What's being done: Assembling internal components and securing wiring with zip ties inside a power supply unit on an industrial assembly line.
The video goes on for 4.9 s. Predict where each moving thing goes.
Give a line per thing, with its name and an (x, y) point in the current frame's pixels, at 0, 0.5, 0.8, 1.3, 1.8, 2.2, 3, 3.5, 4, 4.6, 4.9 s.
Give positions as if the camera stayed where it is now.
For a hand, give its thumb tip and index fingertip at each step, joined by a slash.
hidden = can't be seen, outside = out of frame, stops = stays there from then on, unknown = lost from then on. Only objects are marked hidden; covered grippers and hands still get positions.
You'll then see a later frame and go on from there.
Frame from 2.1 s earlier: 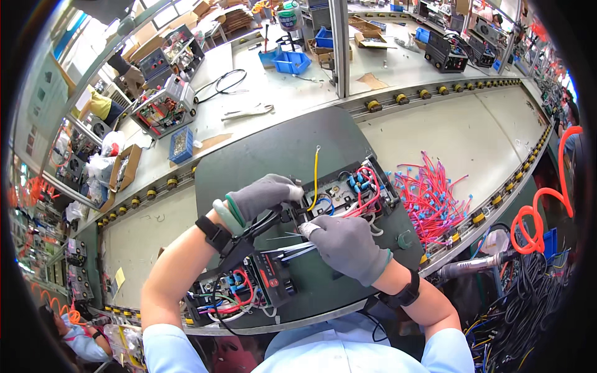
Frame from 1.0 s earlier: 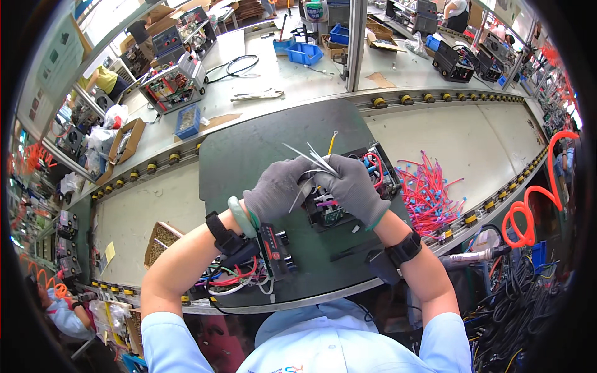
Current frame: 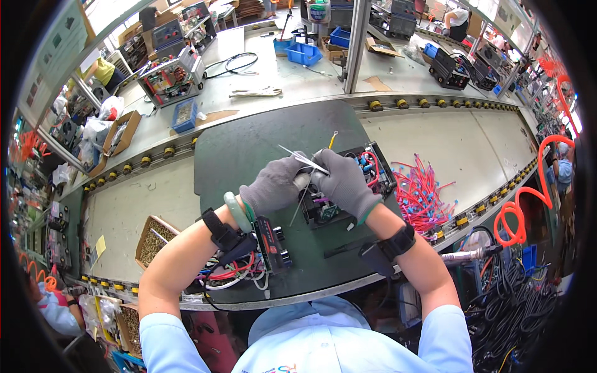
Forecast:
bunch of white zip ties: (311, 163) (306, 183) (318, 147) (306, 160) (310, 164) (321, 234) (271, 306) (293, 285) (277, 294) (297, 301) (306, 302)
white zip tie: (298, 207) (303, 160) (308, 170) (309, 171) (308, 166) stops
white zip tie: hidden hidden hidden hidden hidden hidden (257, 321) (257, 321) (269, 321) hidden hidden
left hand: (309, 178)/(309, 166) (311, 183)/(311, 176) (305, 183)/(308, 179) (307, 184)/(310, 182) (307, 147)/(305, 142) (270, 231)/(275, 207) (251, 314)/(255, 311) (233, 304)/(238, 306) (249, 298)/(253, 298) (221, 264)/(224, 258) (217, 244)/(216, 240)
right hand: (314, 171)/(315, 162) (316, 176)/(321, 176) (313, 161)/(315, 171) (312, 168)/(311, 170) (316, 170)/(317, 175) (300, 252)/(297, 259) (261, 319)/(255, 326) (280, 294)/(269, 301) (264, 312)/(256, 316) (280, 322)/(284, 325) (292, 316)/(293, 323)

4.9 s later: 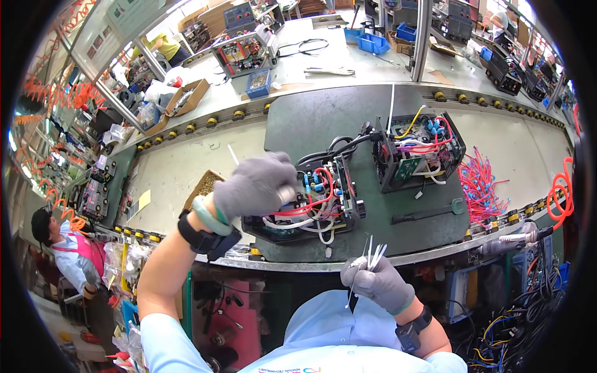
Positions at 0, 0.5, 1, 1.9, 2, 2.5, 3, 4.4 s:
bunch of white zip ties: (373, 258) (358, 254) (319, 225) (338, 224) (341, 216) (339, 221) (328, 207) (350, 221)
white zip tie: hidden hidden (298, 226) (304, 222) (303, 224) (309, 226) (310, 216) (338, 251)
left hand: (287, 185)/(287, 181) (293, 198)/(293, 193) (296, 205)/(295, 193) (298, 202)/(299, 198) (295, 203)/(299, 201) (306, 213)/(307, 209) (303, 215)/(306, 211) (316, 215)/(321, 207)
right hand: (355, 273)/(353, 283) (331, 262)/(327, 261) (302, 234)/(296, 232) (316, 224)/(311, 220) (319, 225)/(311, 219) (313, 227)/(308, 224) (311, 212)/(309, 216) (330, 225)/(326, 230)

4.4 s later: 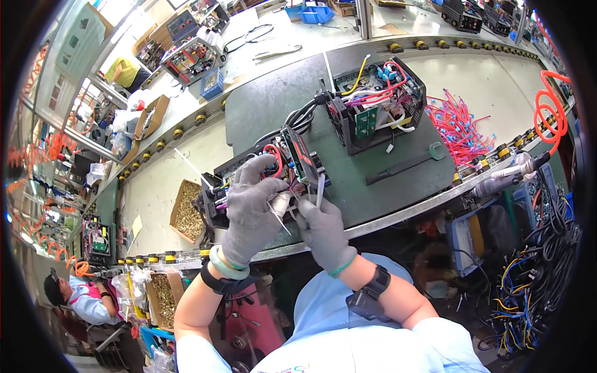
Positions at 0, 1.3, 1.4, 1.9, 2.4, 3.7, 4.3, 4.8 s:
bunch of white zip ties: (319, 193) (333, 197) (331, 197) (326, 200) (356, 226) (325, 214) (316, 224) (309, 213)
white zip tie: (295, 197) (304, 203) (302, 204) (302, 204) (315, 217) (323, 208) stops
left hand: (280, 195)/(281, 185) (294, 201)/(295, 195) (294, 200)/(294, 195) (296, 204)/(297, 198) (298, 201)/(299, 198) (286, 223)/(293, 230) (284, 226)/(287, 221) (284, 227)/(285, 218)
right hand: (299, 202)/(297, 207) (309, 203)/(303, 208) (307, 203)/(302, 210) (305, 205)/(300, 207) (333, 241)/(338, 245) (321, 225)/(323, 227) (304, 233)/(296, 232) (294, 229)/(291, 229)

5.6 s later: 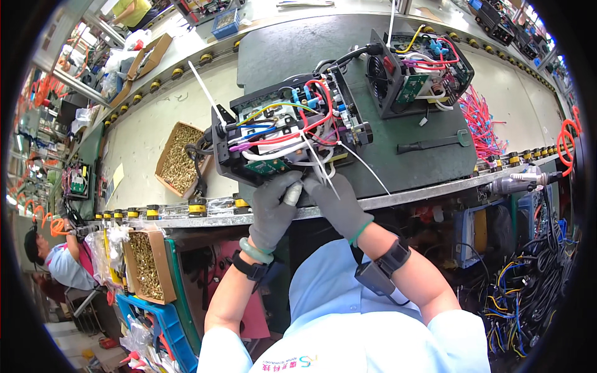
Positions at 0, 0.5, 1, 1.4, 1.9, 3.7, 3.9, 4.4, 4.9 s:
bunch of white zip ties: (323, 173) (331, 191) (317, 170) (389, 198) (428, 202) hidden hidden (439, 115) (424, 113)
white zip tie: (307, 189) (308, 193) (325, 188) (341, 183) (341, 183) hidden hidden hidden hidden
white zip tie: hidden hidden hidden hidden (432, 192) (405, 121) (404, 123) (416, 124) (411, 119)
left hand: (298, 187)/(300, 174) (298, 188)/(298, 178) (302, 196)/(306, 175) (304, 204)/(306, 183) (430, 195)/(429, 194) (405, 111)/(408, 125) (405, 113)/(408, 122) (401, 120)/(400, 114) (403, 121)/(403, 115)
right hand: (307, 181)/(309, 185) (318, 202)/(315, 208) (313, 178)/(311, 185) (384, 207)/(382, 216) (421, 210)/(405, 221) (408, 124)/(407, 120) (412, 126)/(411, 122) (424, 121)/(415, 120) (411, 117)/(408, 124)

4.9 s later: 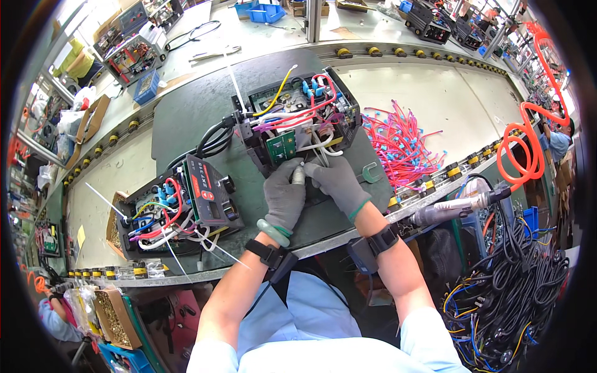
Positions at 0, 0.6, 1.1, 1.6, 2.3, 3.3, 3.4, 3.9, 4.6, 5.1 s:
bunch of white zip ties: (322, 155) (317, 154) (318, 148) (333, 172) (346, 145) (320, 130) (317, 131) (323, 133) (364, 139) (361, 130)
white zip tie: (304, 168) (305, 162) (311, 157) (325, 164) hidden (343, 166) stops
left hand: (300, 169)/(300, 162) (303, 167)/(301, 160) (300, 172)/(301, 151) (295, 185)/(296, 157) (311, 115)/(310, 107) (321, 116)/(305, 117) (322, 117)/(309, 114) (318, 119)/(310, 111) (329, 116)/(328, 113) (326, 112)/(321, 111)
right hand: (305, 165)/(306, 170) (312, 166)/(311, 169) (310, 158)/(312, 159) (330, 177)/(331, 176) (332, 147)/(325, 149) (303, 129)/(317, 124) (305, 126)/(314, 123) (311, 123)/(309, 121) (349, 140)/(343, 135) (322, 154)/(313, 140)

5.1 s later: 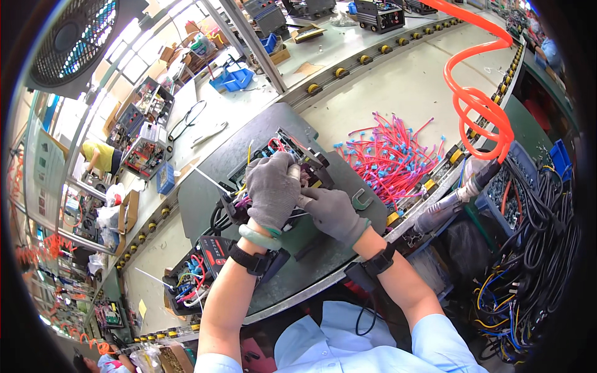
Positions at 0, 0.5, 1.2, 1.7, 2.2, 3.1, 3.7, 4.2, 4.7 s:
bunch of white zip ties: (327, 171) (320, 165) (319, 162) (315, 163) (309, 175) (329, 215) hidden hidden hidden
white zip tie: (305, 180) (302, 174) (301, 174) (302, 177) (303, 183) (306, 200) (306, 200) hidden hidden
left hand: (294, 166)/(290, 167) (297, 175)/(294, 173) (301, 176)/(296, 173) (298, 176)/(296, 174) (302, 177)/(302, 172) (319, 223)/(318, 211) (272, 179)/(267, 173) (270, 172)/(259, 162) (272, 167)/(270, 165)
right hand: (306, 202)/(294, 193) (309, 170)/(304, 159) (308, 173)/(306, 153) (306, 172)/(308, 149) (314, 179)/(315, 168) (330, 222)/(321, 231) (311, 197)/(311, 206) (286, 180)/(290, 178) (296, 177)/(297, 168)

